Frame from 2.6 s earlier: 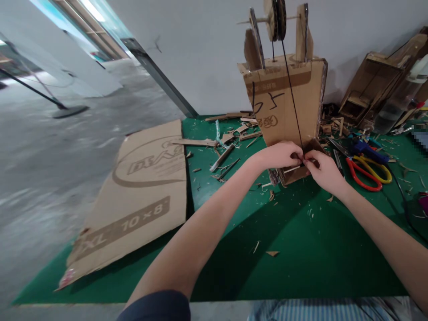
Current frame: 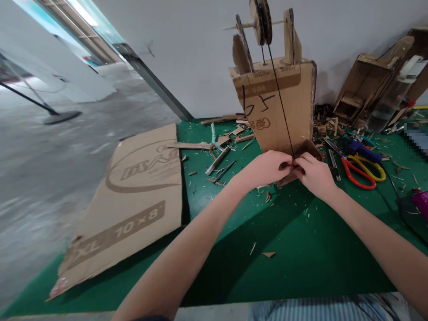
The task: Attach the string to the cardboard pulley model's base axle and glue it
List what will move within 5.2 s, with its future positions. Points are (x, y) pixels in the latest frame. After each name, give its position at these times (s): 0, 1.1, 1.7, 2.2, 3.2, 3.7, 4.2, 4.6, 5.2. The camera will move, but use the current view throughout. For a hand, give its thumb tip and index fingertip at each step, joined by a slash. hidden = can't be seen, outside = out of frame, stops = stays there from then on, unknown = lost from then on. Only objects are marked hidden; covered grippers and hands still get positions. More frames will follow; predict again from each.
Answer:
left hand: (289, 168)/(286, 174) (288, 165)/(290, 170) (290, 164)/(292, 169) (291, 163)/(292, 168) (289, 162)/(289, 167) stops
right hand: (296, 168)/(293, 168) (295, 160)/(290, 163) (301, 162)/(298, 164) (301, 163)/(298, 165) (300, 162)/(293, 166) (299, 161)/(294, 166) (302, 166)/(297, 165) stops

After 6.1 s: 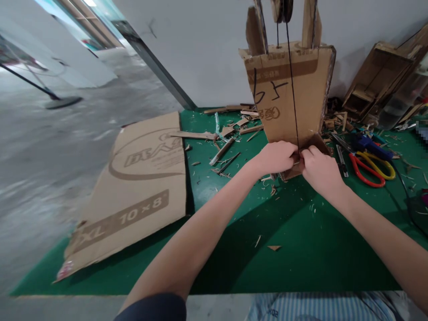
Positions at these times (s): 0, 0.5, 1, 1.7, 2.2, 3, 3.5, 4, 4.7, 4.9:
left hand: (293, 157)/(292, 162) (295, 157)/(296, 161) (296, 160)/(301, 161) (302, 157)/(302, 159) (300, 159)/(300, 160) (302, 162)/(303, 159) (306, 167)/(301, 168) (301, 158)/(300, 159) (302, 164)/(295, 168) (299, 165)/(295, 170)
right hand: (305, 158)/(304, 158) (307, 159)/(304, 159) (308, 160)/(304, 161) (308, 162)/(305, 164) (309, 161)/(306, 163) (303, 150)/(302, 152) (307, 146)/(306, 148) (305, 148)/(301, 151) (306, 158)/(302, 162) (306, 158)/(302, 160)

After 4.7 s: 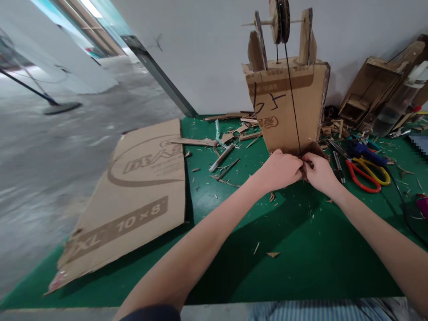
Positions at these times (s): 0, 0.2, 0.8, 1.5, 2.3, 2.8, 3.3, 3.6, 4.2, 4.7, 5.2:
blue hot glue gun: (364, 152) (364, 152) (364, 152) (364, 152) (364, 152) (358, 148) (361, 151) (358, 148) (356, 153) (340, 177) (341, 176)
left hand: (300, 170)/(294, 174) (298, 171)/(293, 177) (300, 174)/(291, 172) (289, 169)/(288, 172) (293, 170)/(295, 173) (302, 170)/(294, 170) (300, 169)/(293, 170) (297, 169)/(294, 171) (292, 169)/(289, 174) (294, 170)/(291, 174) (284, 172)/(284, 173)
right hand: (304, 164)/(301, 168) (304, 164)/(300, 167) (300, 161)/(298, 164) (305, 175)/(302, 165) (306, 172)/(309, 175) (355, 150)/(351, 137) (364, 157)/(369, 153) (358, 156)/(364, 145) (349, 162)/(353, 147) (331, 187)/(330, 186) (331, 188)/(334, 191)

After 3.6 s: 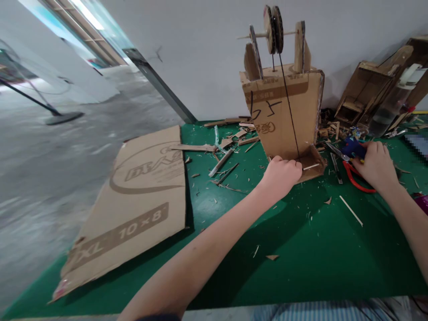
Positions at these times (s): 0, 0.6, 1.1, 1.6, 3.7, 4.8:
blue hot glue gun: (354, 149) (352, 154) (338, 178) (338, 177) (342, 163) (338, 169)
white glue stick: (351, 210) (351, 210) (351, 210) (351, 210) (339, 194) (331, 197)
left hand: (295, 171)/(293, 173) (290, 172)/(288, 177) (292, 172)/(289, 176) (283, 175)/(283, 176) (347, 195)/(340, 194) (340, 190)/(332, 193)
right hand: (355, 157)/(361, 146) (346, 163)/(350, 149) (329, 188)/(328, 187) (329, 189)/(332, 192) (334, 176)/(339, 161) (337, 179)/(343, 161)

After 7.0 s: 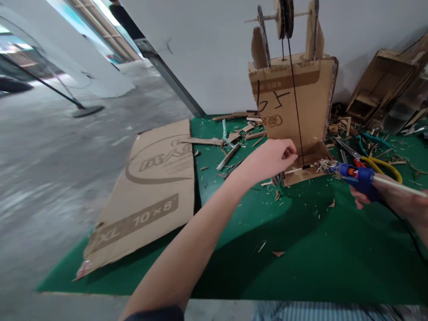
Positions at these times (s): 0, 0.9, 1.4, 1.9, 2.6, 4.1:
white glue stick: hidden (384, 168) (382, 169) (381, 170) (380, 172) (378, 178)
left hand: (296, 157)/(295, 159) (299, 167)/(301, 171) stops

